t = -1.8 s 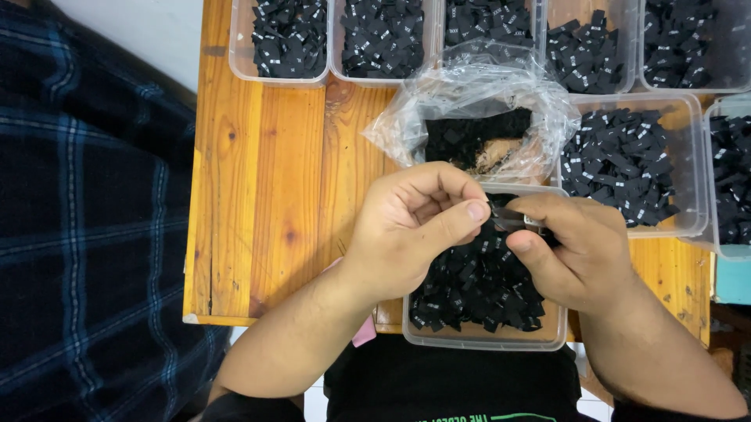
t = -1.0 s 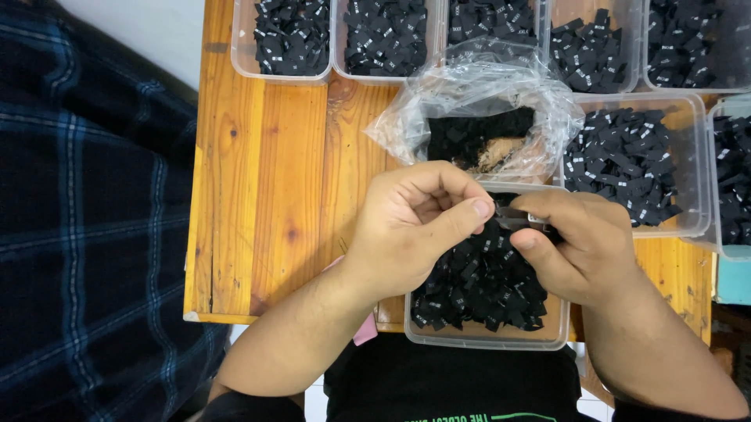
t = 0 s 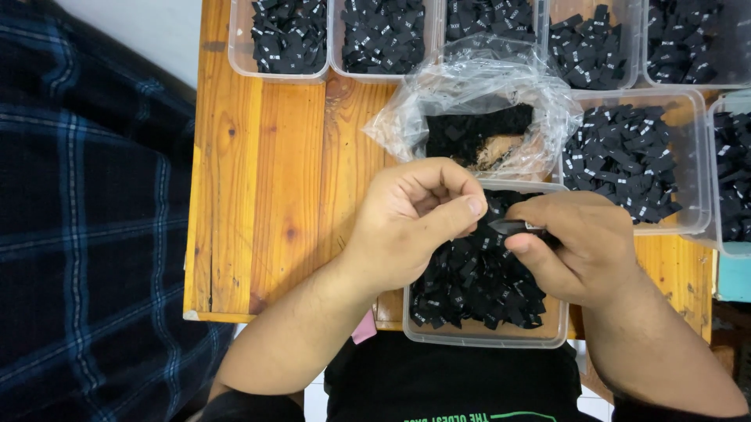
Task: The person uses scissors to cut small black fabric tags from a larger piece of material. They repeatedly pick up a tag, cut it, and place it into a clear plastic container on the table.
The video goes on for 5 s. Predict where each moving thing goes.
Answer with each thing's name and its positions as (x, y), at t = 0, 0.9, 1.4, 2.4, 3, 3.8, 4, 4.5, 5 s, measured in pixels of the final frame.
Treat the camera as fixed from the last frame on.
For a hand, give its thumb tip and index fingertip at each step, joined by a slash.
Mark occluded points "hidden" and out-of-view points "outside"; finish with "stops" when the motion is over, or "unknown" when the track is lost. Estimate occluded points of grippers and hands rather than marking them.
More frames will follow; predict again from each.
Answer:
black thread snips: (522, 227) (528, 214) (525, 223) (508, 198) (533, 169) (560, 186) (560, 188) (525, 194) (516, 204)
small black fabric size tag: (485, 200) (494, 207) (495, 218) (482, 182) (487, 178) (503, 190) (505, 195) (492, 183) (490, 194)
left hand: (482, 200)/(478, 214) (488, 210)/(486, 219) (495, 221)/(491, 227) (483, 186)/(485, 194) (484, 185)/(487, 174) (498, 203)/(501, 177) (505, 209)/(510, 182) (489, 192)/(493, 186) (488, 197)/(493, 196)
right hand: (514, 240)/(508, 226) (520, 230)/(512, 208) (520, 240)/(508, 218) (504, 202)/(500, 215) (546, 173)/(514, 196) (521, 195)/(520, 192) (517, 194)/(520, 197) (538, 208)/(498, 191) (518, 220)/(501, 191)

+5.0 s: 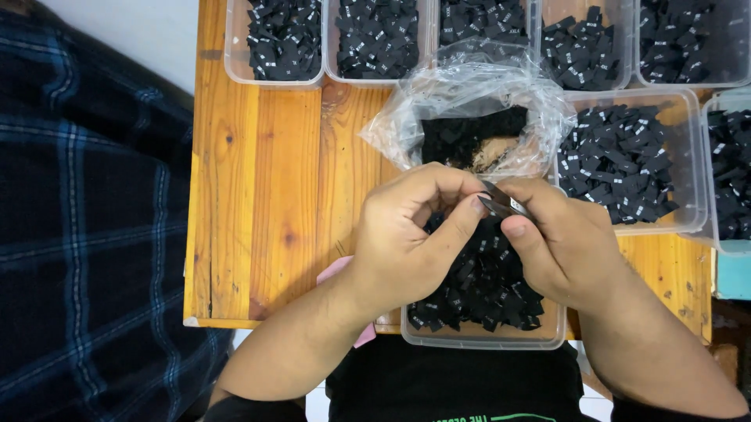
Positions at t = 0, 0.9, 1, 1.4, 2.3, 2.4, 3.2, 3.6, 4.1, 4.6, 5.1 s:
left hand: (481, 199)/(486, 198) (478, 200)/(482, 204) (477, 200)/(481, 207) (480, 202)/(481, 209) (481, 205)/(479, 214) (481, 206)/(480, 215) (479, 206)/(474, 216) (477, 197)/(481, 198) stops
right hand: (512, 221)/(496, 192) (513, 221)/(491, 197) (513, 220)/(490, 198) (511, 221)/(498, 211) (509, 223)/(499, 212) (510, 225)/(500, 214) (506, 221)/(508, 225) (521, 204)/(521, 222) (511, 212)/(505, 212) (508, 214)/(511, 218) (518, 211)/(511, 211)

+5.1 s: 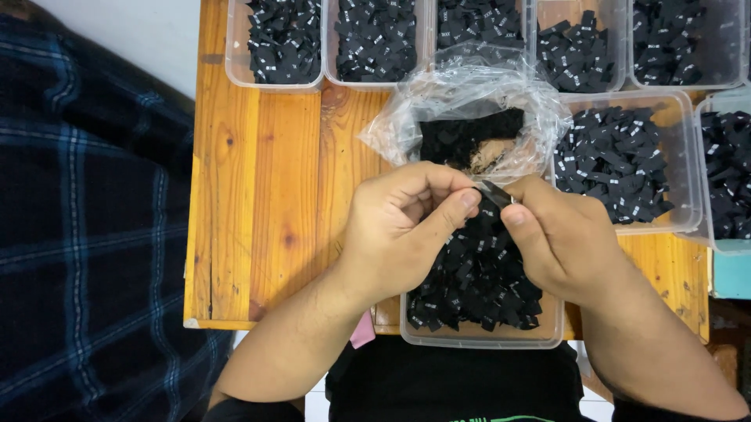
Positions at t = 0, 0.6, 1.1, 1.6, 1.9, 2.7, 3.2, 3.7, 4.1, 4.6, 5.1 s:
left hand: (474, 196)/(475, 194) (474, 199)/(475, 205) (475, 197)/(475, 204) (474, 199)/(476, 205) (473, 200)/(474, 206) (464, 189)/(469, 180) (467, 189)/(470, 184) (467, 191)/(469, 190) (467, 193)/(468, 191) (468, 191)/(469, 189) (468, 193)/(469, 205)

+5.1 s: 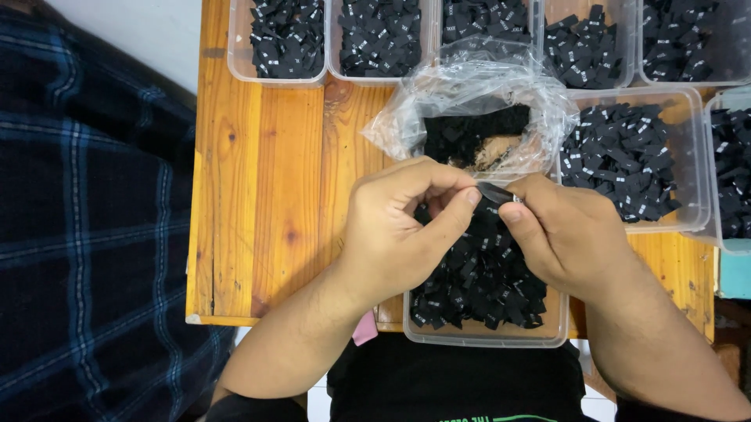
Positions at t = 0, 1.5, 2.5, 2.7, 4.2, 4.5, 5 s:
small black fabric size tag: (476, 188) (473, 190) (467, 173) (465, 173) (473, 179) stops
left hand: (474, 191)/(475, 203) (470, 194)/(470, 202) (467, 179)/(470, 173) (467, 179)/(468, 174) (472, 185)/(473, 180) stops
right hand: (512, 209)/(514, 205) (521, 207)/(517, 202) (516, 205)/(506, 190) (512, 205)/(508, 201) stops

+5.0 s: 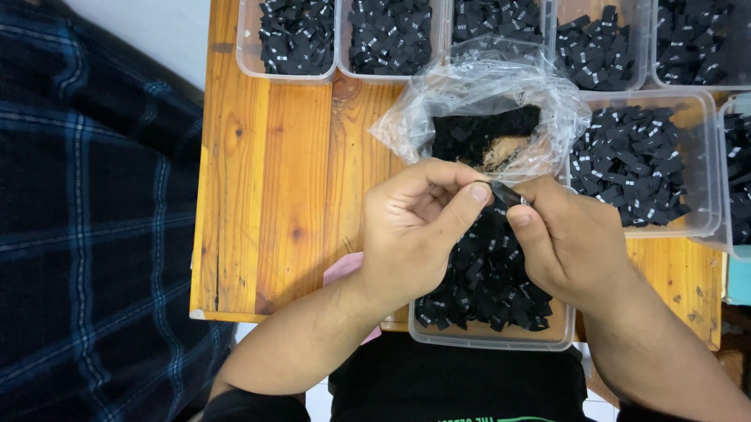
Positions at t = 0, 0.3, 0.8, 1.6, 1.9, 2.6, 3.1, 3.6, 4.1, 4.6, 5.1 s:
black thread snips: (515, 198) (517, 200) (521, 200) (565, 186) (562, 189) (574, 179) (658, 38) (616, 46) (724, 101) (590, 129) (631, 136)
small black fabric size tag: (483, 183) (485, 184) (486, 184) (486, 170) (490, 174) (522, 187) hidden hidden hidden hidden hidden
left hand: (483, 190)/(484, 186) (485, 191)/(484, 187) (484, 191)/(485, 188) (478, 180)/(485, 149) (486, 191)/(489, 155) (481, 198)/(468, 146) (368, 242)/(359, 216) (356, 230)/(364, 221) (454, 174)/(465, 179) (473, 211)/(476, 191) (478, 204)/(475, 204)
right hand: (522, 210)/(516, 209) (522, 211)/(510, 202) (528, 211)/(510, 200) (533, 191)/(535, 178) (529, 194)/(531, 186) (531, 189)/(538, 199) (625, 56)/(634, 67) (600, 60)/(602, 70) (676, 104)/(714, 67) (587, 131)/(595, 147) (635, 135)/(649, 141)

